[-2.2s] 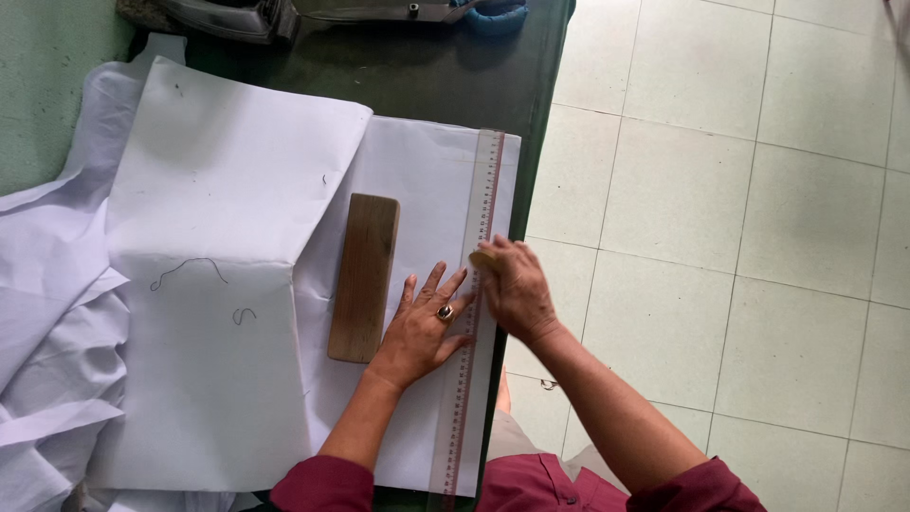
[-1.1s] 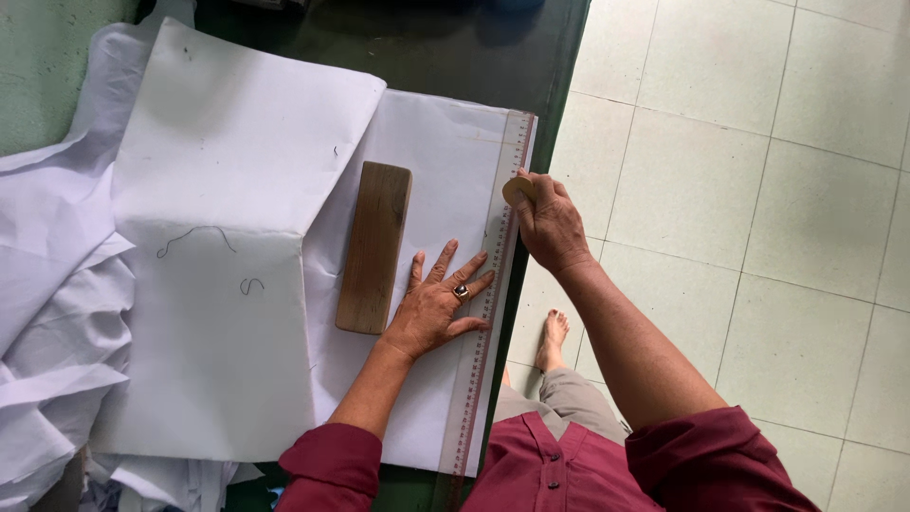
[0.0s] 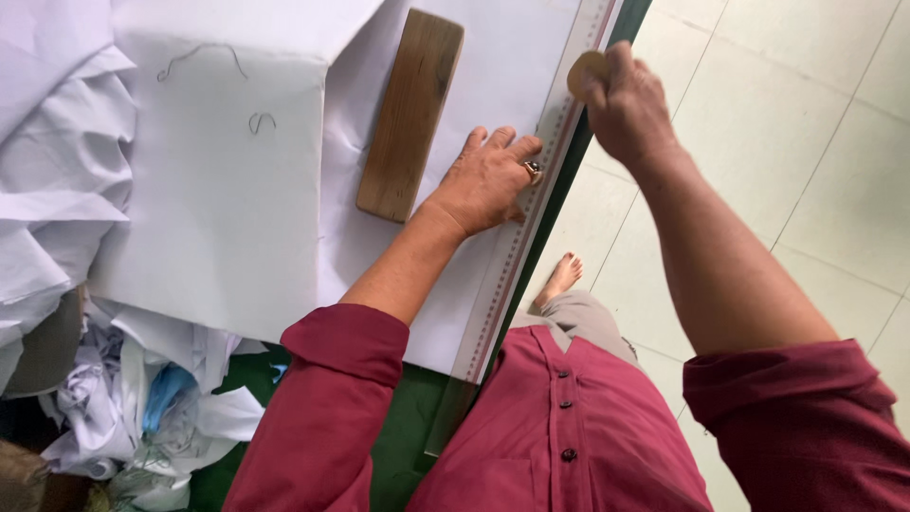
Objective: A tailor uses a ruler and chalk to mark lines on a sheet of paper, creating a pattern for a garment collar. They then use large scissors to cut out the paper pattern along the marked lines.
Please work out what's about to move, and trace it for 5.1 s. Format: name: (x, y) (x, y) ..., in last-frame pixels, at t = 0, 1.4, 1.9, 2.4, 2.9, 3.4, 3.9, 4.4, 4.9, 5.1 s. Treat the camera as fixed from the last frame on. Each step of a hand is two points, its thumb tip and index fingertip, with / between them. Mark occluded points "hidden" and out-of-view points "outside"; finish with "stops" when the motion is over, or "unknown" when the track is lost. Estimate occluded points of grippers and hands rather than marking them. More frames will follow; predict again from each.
long clear plastic ruler: (526, 213) (531, 198) (527, 213) (520, 221) (516, 235) (518, 229) (535, 192) (605, 127) (698, 172) (764, 292)
yellow tailor's chalk: (589, 75) outside (595, 123) (572, 194) (506, 333) (627, 319) (660, 138) outside outside outside
left hand: (518, 226)/(527, 192) (525, 224)/(556, 137) (526, 227)/(559, 141) (520, 241)/(518, 247) (480, 319)/(518, 239) (535, 213)/(509, 178) (548, 211)/(537, 187) (624, 152)/(598, 138) (722, 185)/(704, 177) (839, 452)/(774, 441)
right hand: (593, 78)/(607, 84) outside (584, 137)/(589, 153) (570, 197)/(574, 209) (497, 346)/(513, 352) (626, 320)/(627, 328) (664, 145)/(663, 153) outside outside outside

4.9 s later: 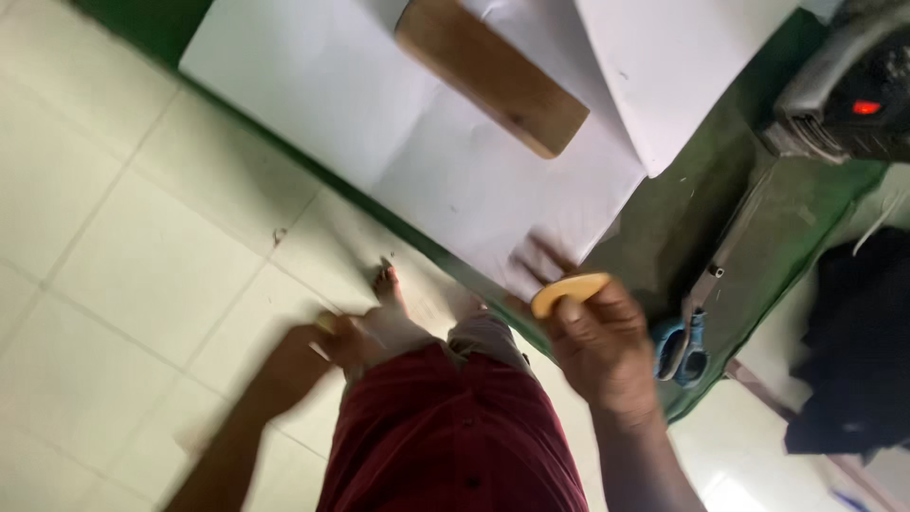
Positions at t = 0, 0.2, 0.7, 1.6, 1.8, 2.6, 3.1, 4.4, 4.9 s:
long clear plastic ruler: (367, 341) (214, 347) (355, 255) (337, 204) (336, 198) (292, 162) (226, 107) (133, 40) (126, 80)
yellow tailor's chalk: (570, 294) (638, 258) (556, 300) (543, 296) (516, 281) (449, 241) (428, 225) (303, 136) outside
left hand: (347, 356)/(361, 347) outside/(6, 303) (349, 251)/(324, 245) (340, 201)/(331, 197) (347, 203)/(333, 203) (295, 156)/(267, 160) (220, 93)/(191, 93) (142, 34)/(114, 37) (35, 26)/(38, 31)
right hand: (556, 301)/(560, 275) (636, 278)/(639, 273) (559, 311)/(558, 300) (537, 301)/(538, 297) (515, 286)/(515, 281) (453, 247)/(450, 246) (432, 234)/(432, 231) (306, 147)/(306, 145) outside

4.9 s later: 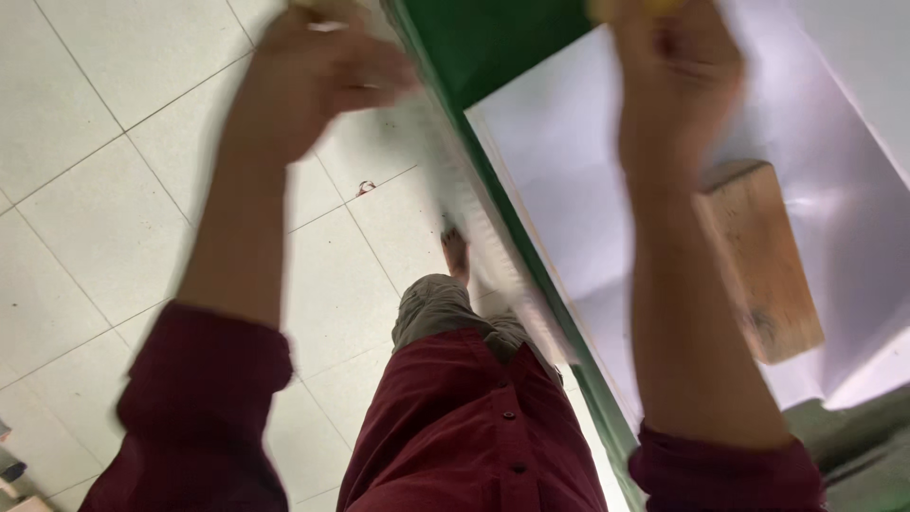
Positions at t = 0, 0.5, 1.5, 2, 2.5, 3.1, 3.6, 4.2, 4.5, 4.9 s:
long clear plastic ruler: (427, 135) (494, 412) outside outside outside outside outside outside outside (464, 507)
yellow tailor's chalk: (633, 7) (748, 428) (769, 456) (708, 423) (710, 433) (702, 442) (705, 442) (702, 442) (706, 461) (721, 418)
left hand: (381, 60)/(373, 56) (536, 415)/(542, 407) (601, 485)/(562, 477) (588, 473)/(575, 445) (595, 480)/(566, 466) (601, 486)/(581, 454) (596, 485)/(572, 464) (601, 492)/(571, 482) (600, 487)/(574, 468) (577, 455)/(566, 422)
right hand: (615, 21)/(633, 70) (745, 441)/(738, 430) (768, 467)/(760, 451) (709, 436)/(713, 441) (711, 443)/(717, 458) (700, 449)/(707, 460) (703, 452)/(709, 455) (700, 449)/(703, 454) (711, 464)/(706, 475) (721, 428)/(728, 443)

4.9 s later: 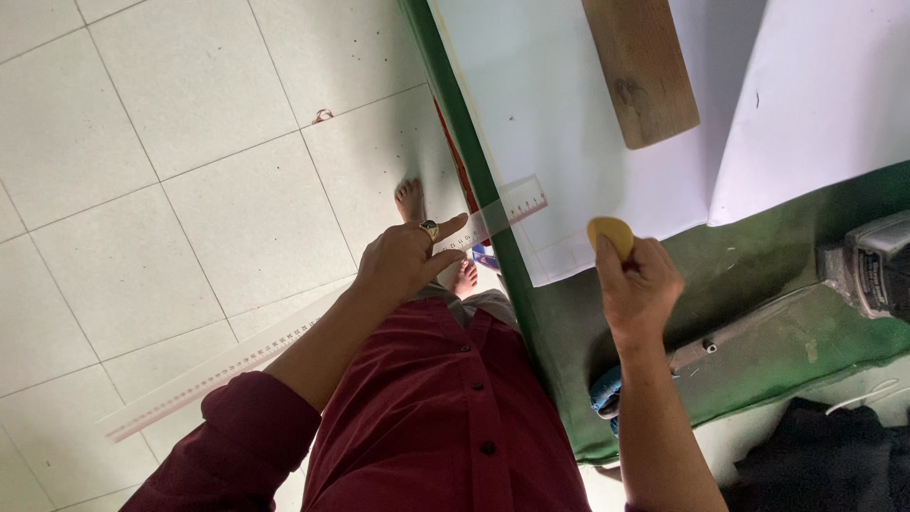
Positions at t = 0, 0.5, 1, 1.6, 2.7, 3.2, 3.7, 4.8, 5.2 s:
long clear plastic ruler: (334, 306) (314, 315) (317, 246) (292, 240) (257, 156) (240, 164) (236, 141) (173, 45) outside
yellow tailor's chalk: (610, 238) (564, 208) (589, 195) (544, 145) (532, 74) (515, 69) (518, 76) outside outside
left hand: (462, 263)/(459, 244) (457, 261)/(451, 245) (449, 213)/(415, 237) (422, 199)/(430, 168) (397, 121)/(405, 101) (396, 123)/(394, 123) (394, 105)/(387, 112) (356, 23)/(371, 13) outside
right hand: (610, 246)/(616, 265) (564, 214)/(567, 224) (590, 211)/(595, 216) (546, 160)/(548, 167) (532, 86)/(537, 99) (515, 79)/(519, 91) (522, 97)/(528, 112) outside outside

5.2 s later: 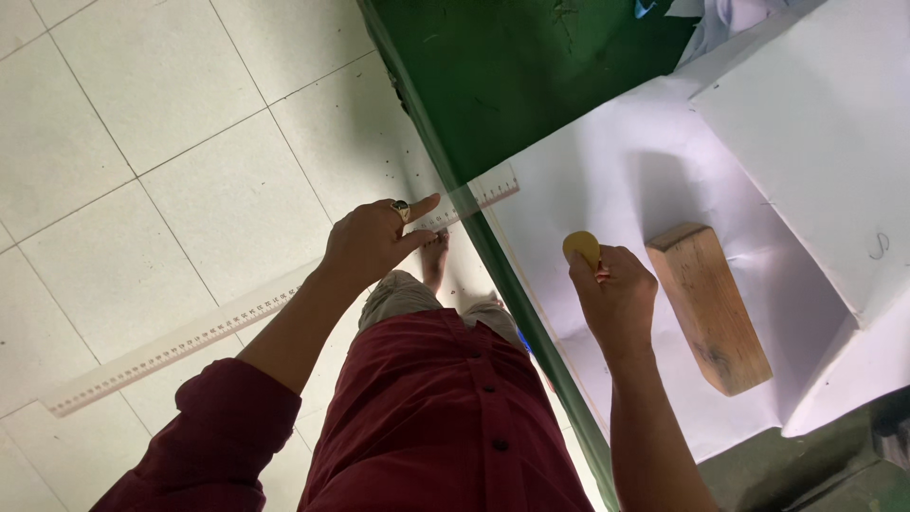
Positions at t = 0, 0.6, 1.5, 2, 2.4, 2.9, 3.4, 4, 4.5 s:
long clear plastic ruler: (299, 289) (288, 278) (272, 304) (333, 314) (326, 324) (334, 314) (327, 316) (307, 329) (133, 182)
yellow tailor's chalk: (580, 250) (551, 204) (549, 220) (584, 252) (561, 232) (568, 233) (572, 233) (544, 230) (789, 466)
left hand: (438, 242)/(409, 251) (431, 235)/(413, 235) (426, 240)/(410, 236) (453, 281)/(418, 293) (447, 281)/(426, 282) (453, 280)/(422, 289) (455, 279)/(421, 290) (455, 277)/(425, 278) (43, 24)/outside
right hand: (586, 264)/(587, 271) (553, 217)/(554, 224) (546, 229)/(550, 234) (583, 265)/(587, 271) (560, 243)/(562, 247) (566, 244)/(569, 249) (569, 244)/(571, 249) (541, 236)/(545, 237) (761, 462)/(769, 453)

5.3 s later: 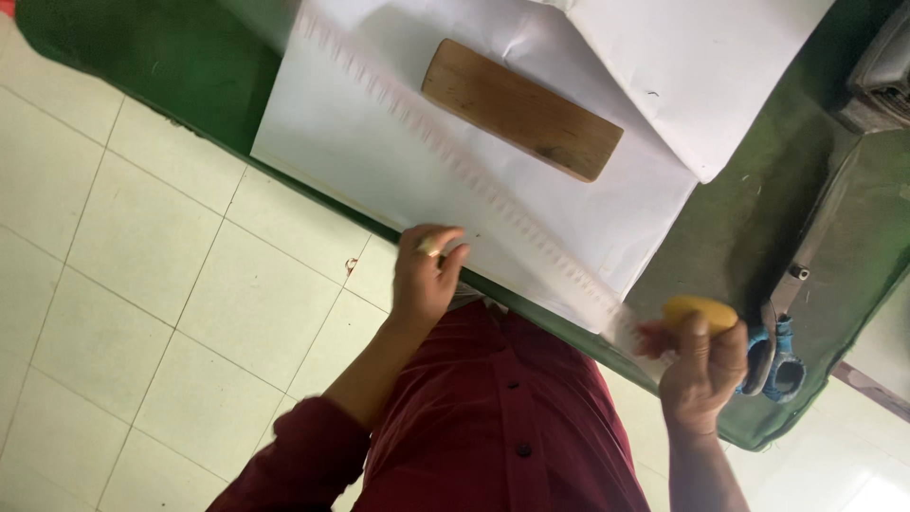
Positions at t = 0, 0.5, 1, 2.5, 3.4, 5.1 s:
long clear plastic ruler: (441, 149) (473, 156) (64, 345) (362, 397) (305, 365) (231, 271)
yellow tailor's chalk: (700, 314) (702, 296) (466, 315) (482, 221) (487, 214) (659, 288)
left hand: (466, 255)/(460, 237) (432, 358)/(436, 349) outside (426, 293)/(423, 270) (373, 266)/(366, 243) (16, 209)/(19, 225)
right hand: (701, 324)/(683, 321) (697, 308)/(689, 307) (467, 330)/(453, 316) (482, 231)/(495, 236) (492, 223)/(503, 223) (643, 296)/(624, 287)

